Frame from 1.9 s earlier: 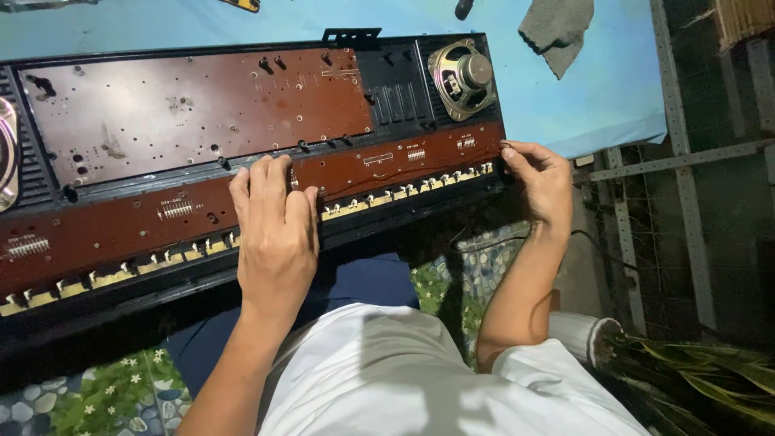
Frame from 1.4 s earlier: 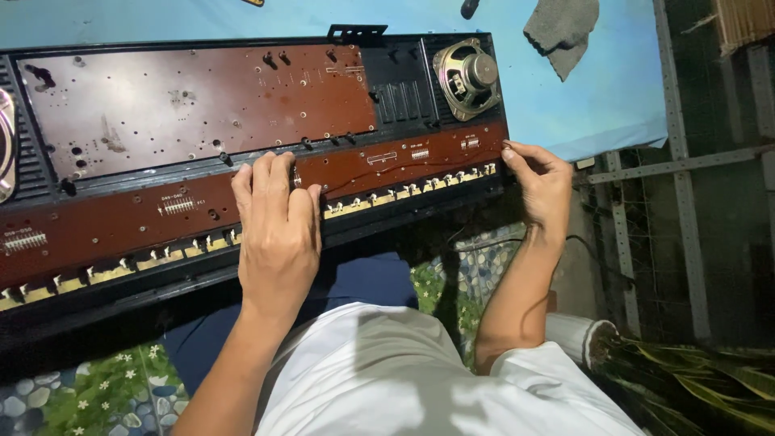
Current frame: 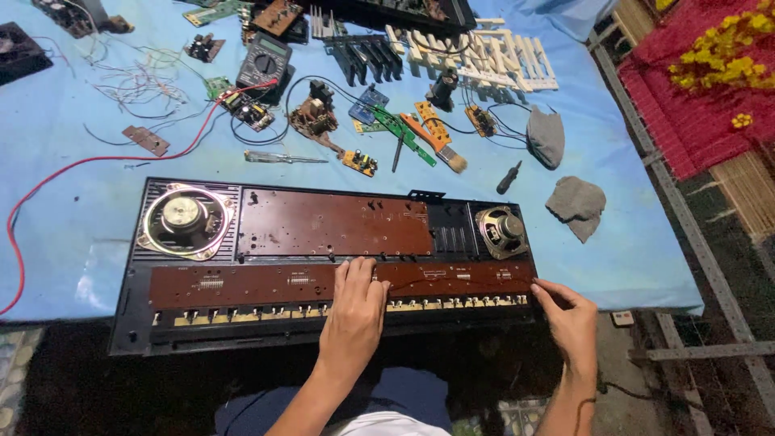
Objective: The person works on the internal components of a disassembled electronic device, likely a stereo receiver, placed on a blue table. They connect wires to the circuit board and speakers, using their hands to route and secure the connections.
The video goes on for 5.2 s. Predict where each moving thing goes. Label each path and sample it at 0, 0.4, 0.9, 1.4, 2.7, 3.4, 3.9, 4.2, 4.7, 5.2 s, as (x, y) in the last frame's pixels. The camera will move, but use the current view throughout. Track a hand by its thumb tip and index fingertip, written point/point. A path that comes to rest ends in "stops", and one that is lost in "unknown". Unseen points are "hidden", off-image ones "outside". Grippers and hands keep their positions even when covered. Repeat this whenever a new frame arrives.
thin black wire: (451, 280) (452, 277) (451, 276) (451, 279) (425, 278) (460, 254) stops
left hand: (388, 288)/(378, 294) (386, 286)/(375, 288) (384, 283)/(375, 286) (378, 283)/(372, 275) (388, 279)/(384, 285) (386, 280)/(382, 282) stops
right hand: (537, 289)/(538, 283) (536, 286)/(536, 284) (534, 288)/(535, 282) (535, 287)/(539, 266) (410, 277)/(404, 275) (461, 209)/(458, 208) (456, 208)/(455, 209) (456, 206)/(456, 208) (458, 215)/(456, 200) (456, 216)/(456, 203)

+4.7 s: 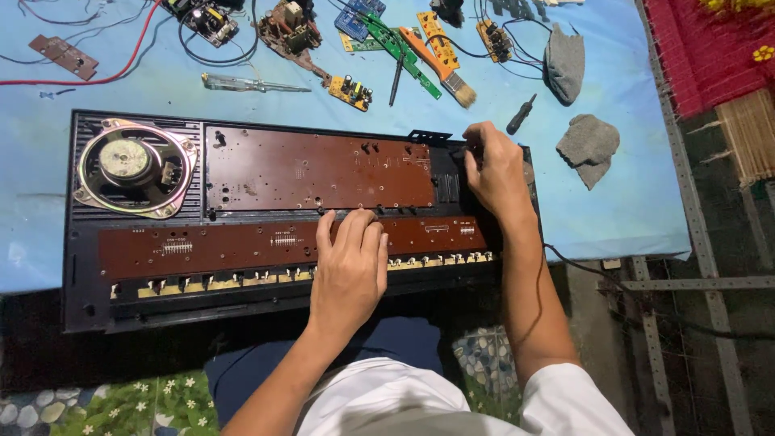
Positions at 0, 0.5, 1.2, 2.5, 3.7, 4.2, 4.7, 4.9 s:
thin black wire: (464, 203) (463, 206) (477, 208) (489, 238) (487, 239) (486, 232) stops
left hand: (387, 234)/(381, 230) (389, 234)/(381, 229) (390, 234)/(383, 230) (405, 243)/(402, 212) (402, 239)/(401, 209) (401, 242)/(396, 207) (390, 253)/(377, 209) (360, 261)/(349, 224)
right hand: (468, 154)/(468, 137) (465, 155)/(468, 141) (489, 154)/(504, 128) (538, 250)/(538, 239) (532, 241)/(534, 237) (529, 237)/(537, 228) (585, 215)/(604, 189) (540, 160)/(564, 120)

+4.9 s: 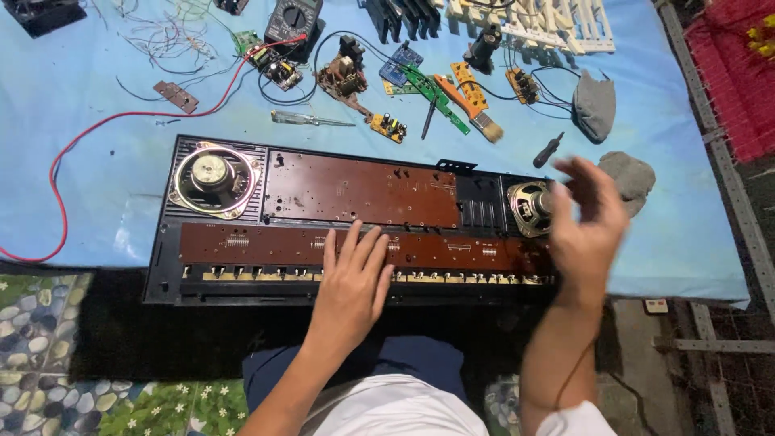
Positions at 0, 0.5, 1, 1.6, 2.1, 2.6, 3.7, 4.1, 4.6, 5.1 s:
short yellow wire: hidden hidden (305, 97) (357, 181) (431, 270) (455, 291) (565, 274) (558, 220) (552, 222) (550, 223)
left hand: (391, 270)/(384, 237) (375, 270)/(375, 237) (374, 272)/(376, 235) (360, 252)/(314, 203) (411, 290)/(413, 280) (414, 313)/(425, 301) (417, 295)/(418, 292) (401, 281)/(402, 275) stops
right hand: (553, 191)/(573, 157) (312, 116)/(311, 90) (309, 90)/(305, 85) (364, 156)/(361, 148) (442, 276)/(437, 264) (551, 263)/(554, 256) (585, 244)/(587, 239) (566, 224)/(566, 220) (558, 226)/(561, 220) (555, 225)/(557, 220)

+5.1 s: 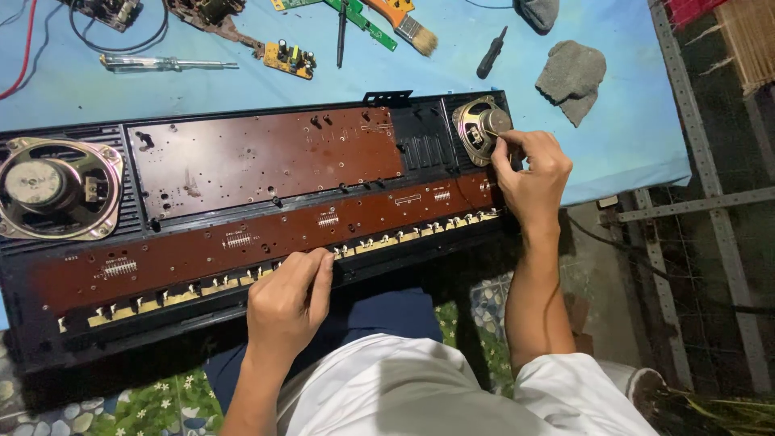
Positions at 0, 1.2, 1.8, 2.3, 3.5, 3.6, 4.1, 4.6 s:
short yellow wire: (495, 142) (493, 143) (485, 156) (472, 174) (480, 168) (478, 169) (474, 162) (478, 151)
right hand: (502, 144)/(503, 137) (501, 147)/(503, 142) (490, 150)/(488, 148) (472, 154)/(472, 138) (486, 144)/(480, 136) (483, 150)/(477, 142) (489, 132)/(491, 120) (493, 136)/(491, 124)

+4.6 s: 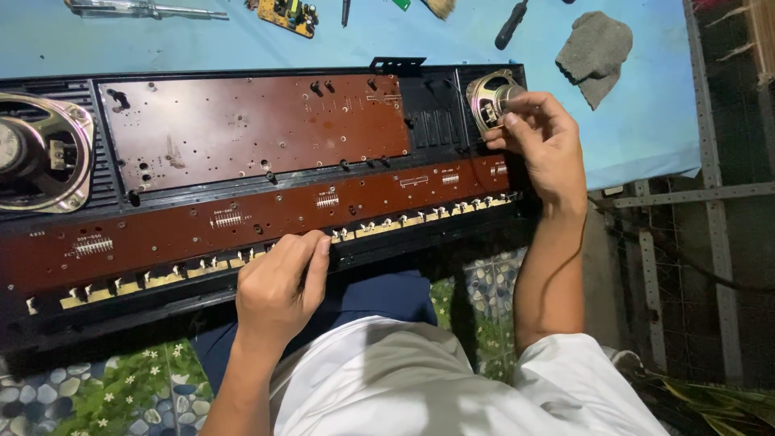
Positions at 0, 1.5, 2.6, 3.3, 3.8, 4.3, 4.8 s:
short yellow wire: (494, 131) (482, 131) (481, 133) (478, 137) (477, 137) (472, 141) (469, 142)
right hand: (512, 116)/(511, 102) (479, 143)/(484, 127) (475, 140)/(485, 123) (474, 149)/(484, 132) (475, 147)/(484, 132) (471, 153)/(478, 137) (468, 153)/(471, 138)

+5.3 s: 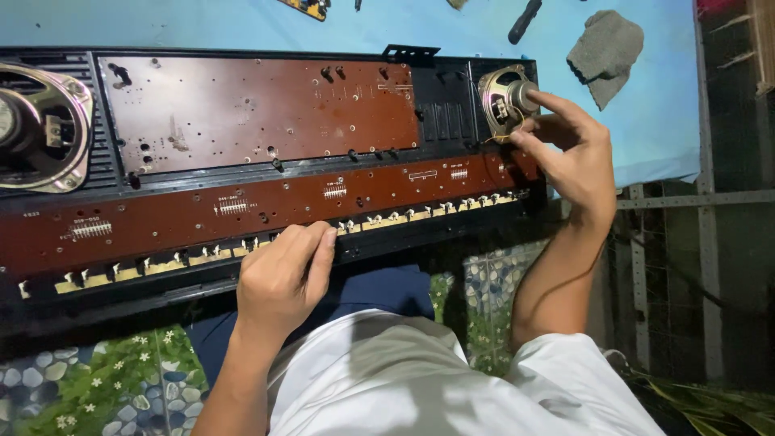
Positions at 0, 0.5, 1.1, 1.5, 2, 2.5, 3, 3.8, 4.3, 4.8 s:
short yellow wire: (500, 138) (503, 128) (507, 115) stops
short white wire: hidden hidden hidden hidden outside outside outside (337, 218) (311, 205) (223, 242)
left hand: (330, 227)/(336, 231) (319, 238)/(325, 238) (160, 211)/(162, 203) (154, 199)/(161, 199) (132, 196)/(143, 194) (128, 205)/(136, 202) outside (281, 227)/(319, 236) (319, 225)/(348, 217) (221, 239)/(246, 238)
right hand: (510, 137)/(527, 92) (449, 143)/(450, 116) outside outside outside outside outside (357, 223)/(351, 215) (363, 244)/(355, 231) (377, 258)/(377, 256)

